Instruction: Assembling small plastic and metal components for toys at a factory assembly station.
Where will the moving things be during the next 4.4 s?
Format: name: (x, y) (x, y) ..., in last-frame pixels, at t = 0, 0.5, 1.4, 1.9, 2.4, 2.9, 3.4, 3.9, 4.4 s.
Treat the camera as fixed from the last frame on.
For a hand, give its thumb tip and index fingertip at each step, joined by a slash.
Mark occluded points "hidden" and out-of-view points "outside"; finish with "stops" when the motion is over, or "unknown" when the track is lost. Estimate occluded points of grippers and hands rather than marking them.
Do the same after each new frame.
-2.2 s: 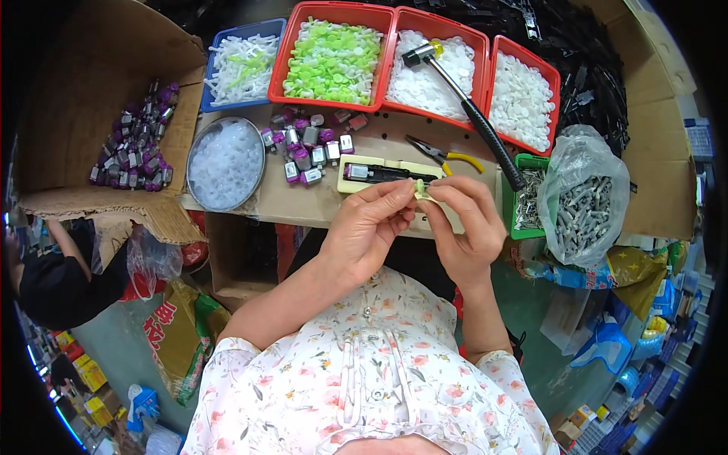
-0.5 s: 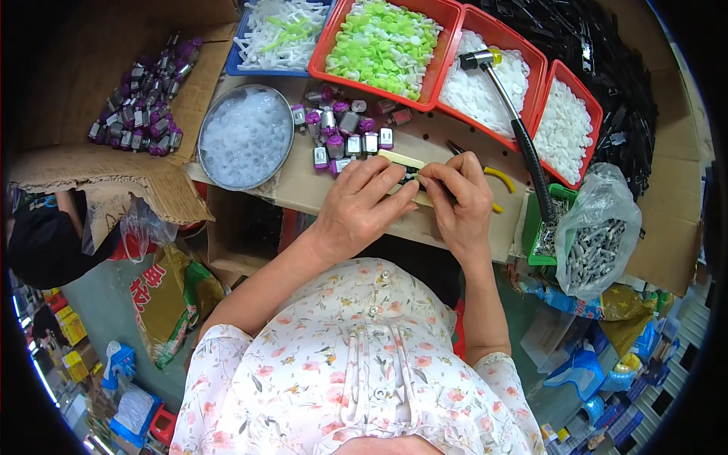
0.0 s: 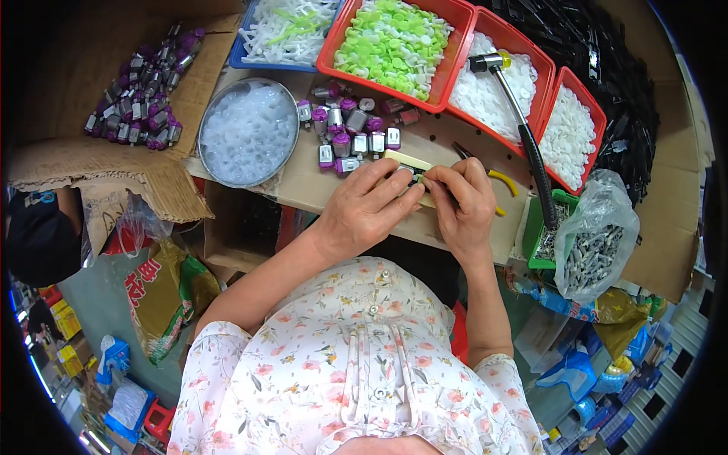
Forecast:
small white plastic gear: hidden hidden hidden (499, 170) (494, 178) (485, 177) (467, 194) (441, 185) (426, 182)
thin metal axle pin: hidden hidden (564, 226) (506, 177) (498, 183) (490, 178) hidden hidden hidden
left hand: (404, 206)/(417, 188) (408, 206)/(415, 187) (472, 92)/(468, 86) (497, 165)/(496, 159) (488, 172)/(491, 164) (468, 175)/(473, 164) (459, 201)/(471, 162) (425, 192)/(434, 162) (406, 209)/(417, 195)
right hand: (430, 180)/(434, 173) (498, 193)/(504, 188) (563, 230)/(564, 226) (507, 184)/(515, 178) (498, 187)/(510, 183) (492, 190)/(503, 181) (471, 197)/(482, 192) (450, 193)/(455, 185) (434, 192)/(438, 182)

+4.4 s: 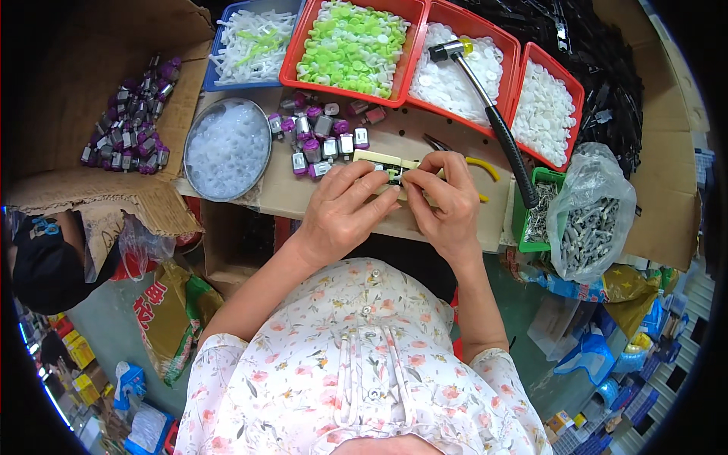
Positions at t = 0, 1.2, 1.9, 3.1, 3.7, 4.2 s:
small white cam gear: hidden hidden hidden (490, 152) (487, 165) (463, 173)
left hand: (385, 206)/(392, 190) (391, 198)/(397, 188) (528, 126)/(530, 121) (480, 156)/(479, 147) (471, 167)/(479, 159) (453, 168)/(459, 156)
right hand: (410, 186)/(411, 175) (539, 188)/(541, 176) (537, 203)/(539, 200) (502, 179)/(512, 178) (492, 180)/(500, 178) (470, 180)/(478, 173)

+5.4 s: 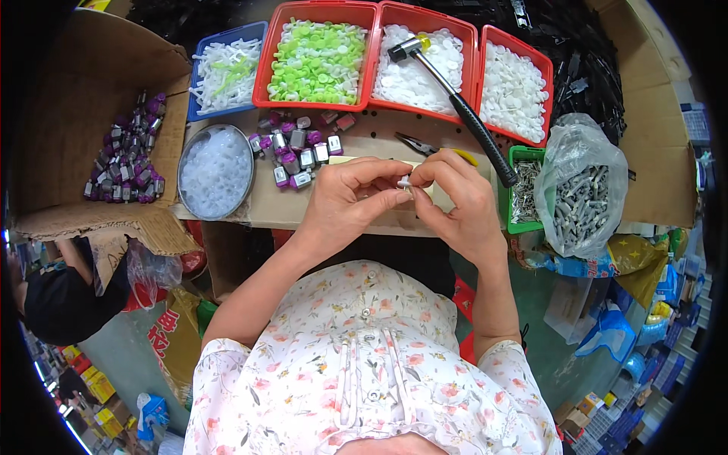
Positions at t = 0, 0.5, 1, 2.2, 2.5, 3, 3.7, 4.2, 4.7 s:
small white cam gear: (405, 182) (400, 183) (387, 175) (380, 175) stops
green plastic lever: hidden hidden hidden hidden hidden hidden hidden (219, 145) (252, 149)
gray slider piece: hidden hidden hidden hidden hidden hidden hidden (521, 172) (466, 177)
left hand: (401, 198)/(406, 173) (396, 199)/(399, 166) (370, 201)/(374, 183) (371, 203)/(375, 187) (372, 198)/(374, 185) (354, 159)/(352, 140) (230, 78)/(226, 76) (217, 150)/(210, 145) (237, 155)/(232, 150)
right hand: (420, 192)/(421, 182) (412, 193)/(412, 181) (401, 182)/(400, 173) (397, 197)/(388, 174) (464, 190)/(456, 168) (568, 209)/(572, 202) (578, 198)/(581, 191) (527, 183)/(531, 172) (470, 186)/(472, 171)

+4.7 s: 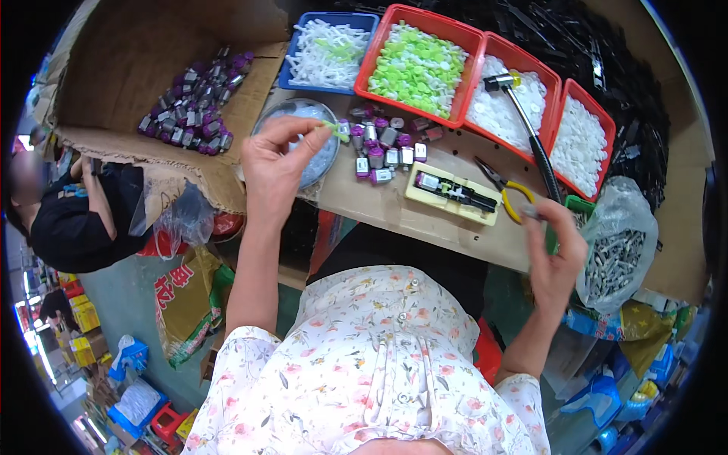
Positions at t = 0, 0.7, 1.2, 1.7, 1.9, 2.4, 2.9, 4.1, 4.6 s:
green plastic lever: (339, 133) (445, 186) (441, 186) (449, 190) (447, 188) (448, 193) (470, 195) (458, 193) (458, 193)
gray slider piece: (529, 212) (474, 203) (466, 200) (474, 207) (473, 202) (475, 207) (492, 206) (483, 202) (483, 202)
left hand: (323, 135)/(318, 128) (433, 188)/(433, 172) (436, 195)/(436, 183) (446, 200)/(446, 190) (443, 195)/(443, 183) (443, 202)/(444, 185) (444, 217)/(453, 199) stops
right hand: (529, 220)/(535, 207) (472, 216)/(482, 203) (471, 212)/(479, 200) (473, 218)/(484, 198) (470, 222)/(483, 198) (469, 228)/(482, 204) (491, 224)/(502, 204) (491, 220)/(496, 201) (611, 114)/(612, 100)

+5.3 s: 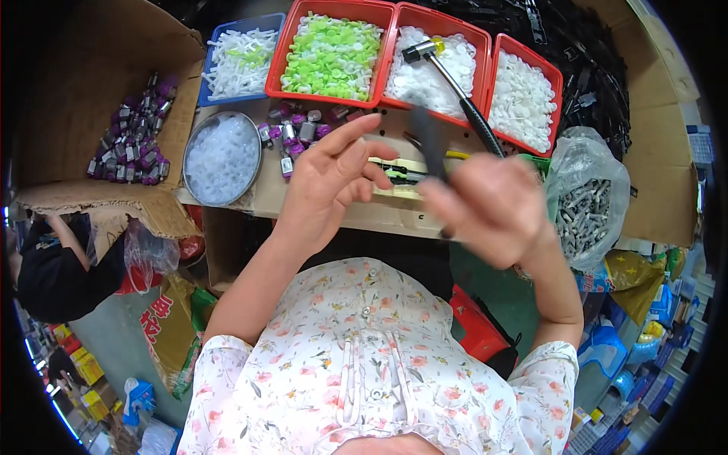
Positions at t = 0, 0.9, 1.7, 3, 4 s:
mallet with yellow and black head: (466, 104) (466, 104) (466, 104) (476, 224) (483, 232)
black plastic housing cover: (433, 154) (393, 174) (380, 173) (388, 177) (388, 177)
left hand: (361, 142)/(380, 122) (312, 157)/(303, 127) (358, 181)/(360, 160) (386, 195)/(398, 178) (382, 198)/(397, 178)
right hand: (449, 196)/(429, 187) (420, 190)/(419, 161) (404, 190)/(401, 162) (469, 234)/(471, 205) (481, 238)/(488, 203)

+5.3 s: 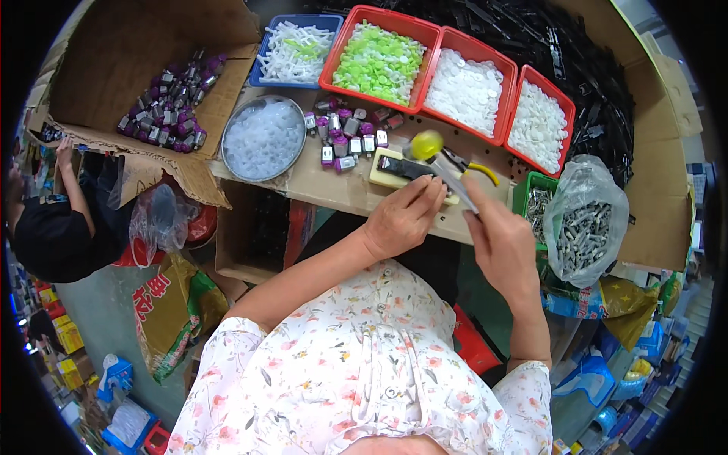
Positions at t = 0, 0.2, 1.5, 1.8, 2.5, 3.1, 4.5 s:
mallet with yellow and black head: (468, 202) (461, 207) (483, 231) (485, 230) (480, 223) (510, 227) (534, 138)
left hand: (426, 213)/(439, 189) (429, 213)/(443, 190) (412, 194)/(425, 178) (409, 194)/(425, 177) (410, 195)/(423, 179) (398, 190)/(412, 176) (427, 179)/(433, 165)
right hand: (474, 221)/(470, 185) (465, 213)/(464, 179) (486, 245)/(487, 216) (486, 236)/(491, 206) (479, 230)/(479, 202) (492, 226)/(507, 194) (528, 141)/(537, 123)

